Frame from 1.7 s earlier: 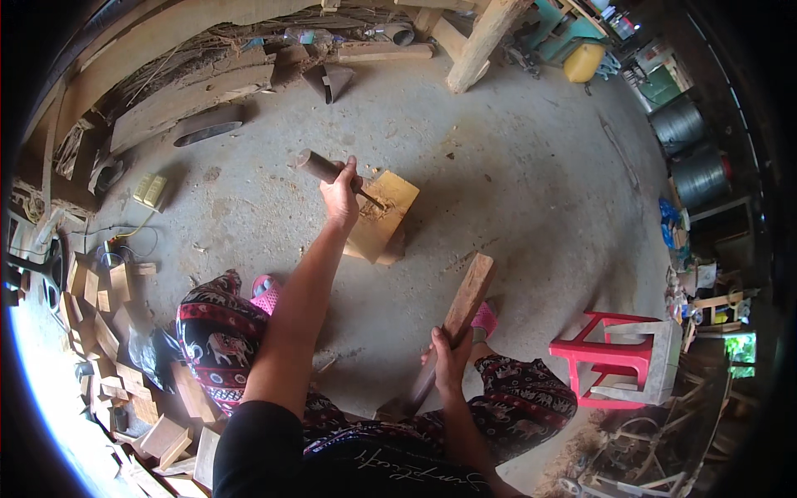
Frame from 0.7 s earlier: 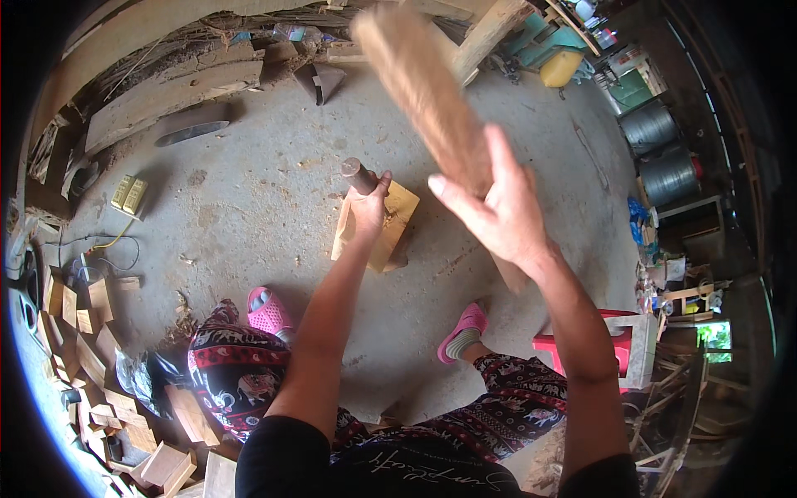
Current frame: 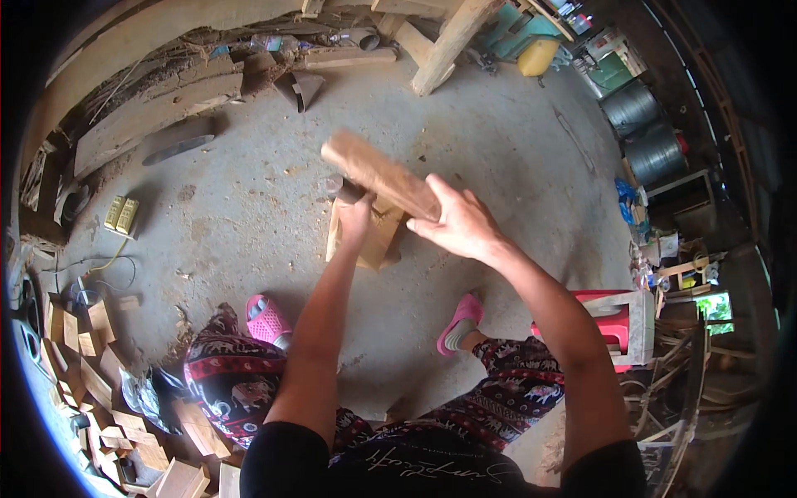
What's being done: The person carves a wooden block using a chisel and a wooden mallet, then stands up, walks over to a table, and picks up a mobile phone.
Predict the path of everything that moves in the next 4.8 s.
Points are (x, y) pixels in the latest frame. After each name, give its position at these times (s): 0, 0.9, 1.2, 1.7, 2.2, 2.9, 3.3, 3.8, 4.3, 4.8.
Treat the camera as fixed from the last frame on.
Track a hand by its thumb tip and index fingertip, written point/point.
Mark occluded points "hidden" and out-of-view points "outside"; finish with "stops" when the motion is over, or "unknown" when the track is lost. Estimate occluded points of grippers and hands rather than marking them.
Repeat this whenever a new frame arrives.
chisel with round wooden handle: (351, 197) (361, 206) (373, 200) (323, 200) (390, 209) (415, 230) (419, 234) (381, 186) (415, 254) (414, 254)
long wooden mallet: (405, 192) (417, 208) (435, 181) (472, 291) (480, 281) (499, 290) (510, 299) (481, 302) (488, 309) (497, 334)
left hand: (372, 186)/(368, 181) (383, 189)/(374, 193) (394, 196)/(388, 196) (322, 179)/(322, 189) (407, 205)/(398, 206) (426, 234)/(424, 223) (426, 237)/(424, 228) (405, 193)/(397, 186) (430, 255)/(421, 248) (424, 255)/(418, 248)
right hand: (412, 228)/(429, 181) (432, 229)/(448, 198) (438, 237)/(461, 206) (459, 294)/(460, 293) (463, 304)/(476, 295) (469, 305)/(490, 288) (470, 307)/(489, 291) (470, 305)/(474, 300) (468, 332)/(485, 308) (446, 331)/(471, 313)

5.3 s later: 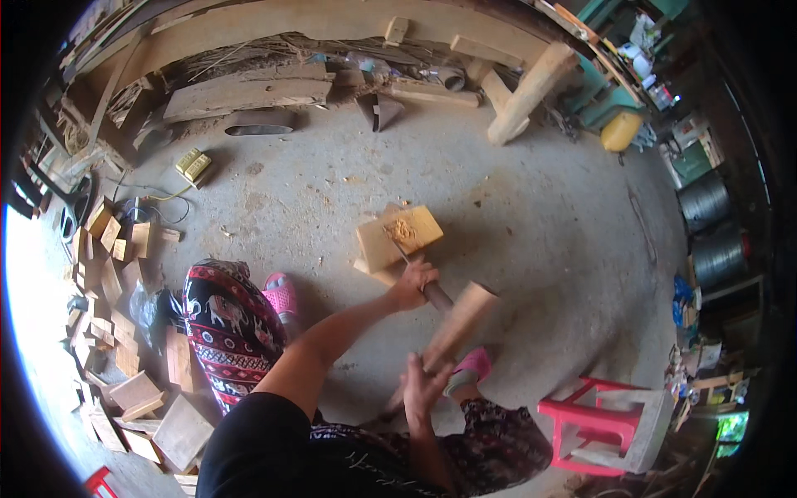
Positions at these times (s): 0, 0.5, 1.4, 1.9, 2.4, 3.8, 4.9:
chisel with round wooden handle: (425, 283) (438, 282) (426, 279) (414, 275) (440, 273) (411, 321) (251, 318)
long wooden mallet: (441, 349) (475, 353) (470, 367) (429, 344) (459, 356) (394, 357) hidden
left hand: (431, 290)/(434, 281) (444, 287)/(446, 279) (434, 285)/(435, 277) (433, 296)/(432, 288) (446, 281)/(445, 272) (405, 332)/(415, 318) (261, 331)/(248, 318)
right hand: (414, 360)/(438, 352) (445, 354)/(477, 352) (425, 361)/(445, 359) (411, 358)/(433, 352) (433, 352)/(463, 352) (382, 366)/(399, 357) (360, 361)/(370, 337)

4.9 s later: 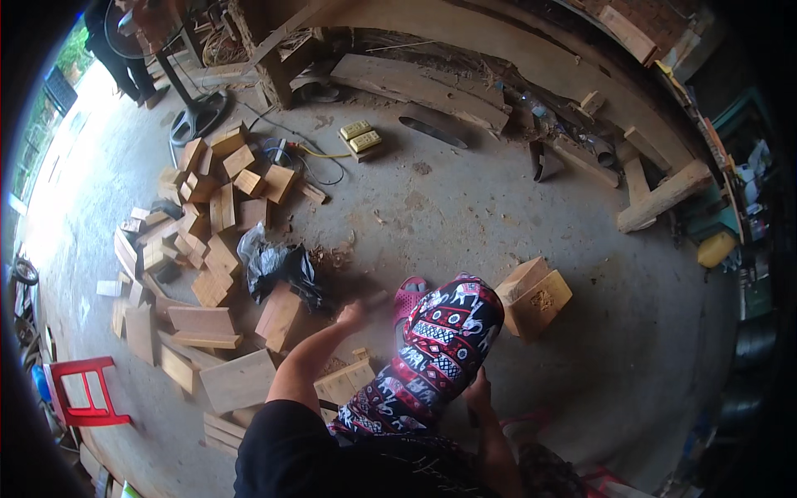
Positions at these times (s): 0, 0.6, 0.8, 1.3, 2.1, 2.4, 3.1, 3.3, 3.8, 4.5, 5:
long wooden mallet: hidden (450, 396) (456, 385) (449, 370) hidden hidden hidden hidden hidden hidden hidden
left hand: (375, 321)/(365, 303) (362, 334)/(355, 320) (366, 329)/(360, 319) (368, 311)/(366, 309) (506, 357)/(515, 346) (537, 337)/(555, 330) (568, 415)/(573, 409) (555, 426)/(558, 419) (608, 409)/(603, 404) (700, 334)/(696, 337) unknown
right hand: (459, 382)/(475, 364) (456, 408)/(452, 384) (444, 393)/(436, 370) (428, 373)/(422, 352) (550, 467)/(557, 459) (557, 470)/(561, 466) (555, 445)/(556, 448) (551, 458)/(552, 457) outside (660, 453)/(657, 451) (678, 418)/(675, 422)

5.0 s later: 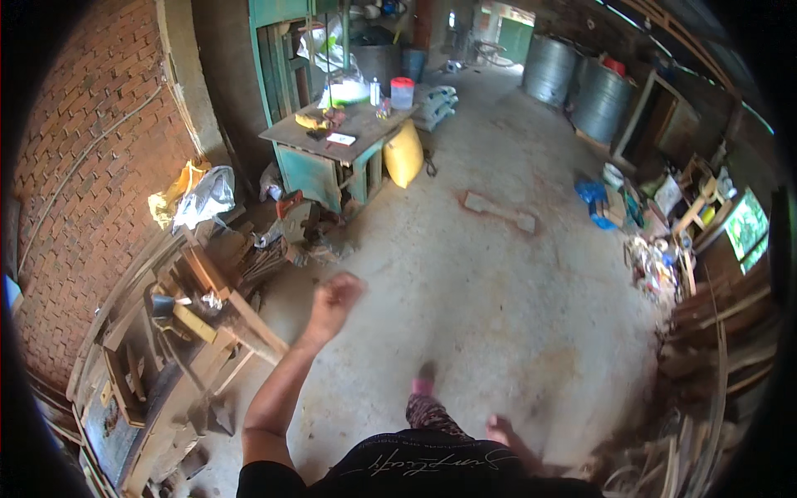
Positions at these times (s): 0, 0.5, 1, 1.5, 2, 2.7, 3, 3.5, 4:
small black phone-like case: (316, 133) (316, 133) (316, 133) (309, 128) (429, 142) (496, 139) (521, 101) (541, 48) (544, 48)
left hand: (360, 290)/(361, 290) (350, 224)/(347, 225) (321, 154)/(319, 150) (317, 133)/(315, 133) (433, 141)/(432, 139) (496, 134)/(498, 142) (516, 98)/(519, 101) (539, 50)/(539, 42) (542, 50)/(541, 43)
right hand: (481, 424)/(489, 420) (493, 338)/(495, 338) (442, 282)/(445, 288) (429, 226)/(433, 228) (421, 147)/(430, 135) (504, 135)/(503, 139) (526, 99)/(526, 101) (552, 47)/(555, 44) (554, 46)/(556, 42)

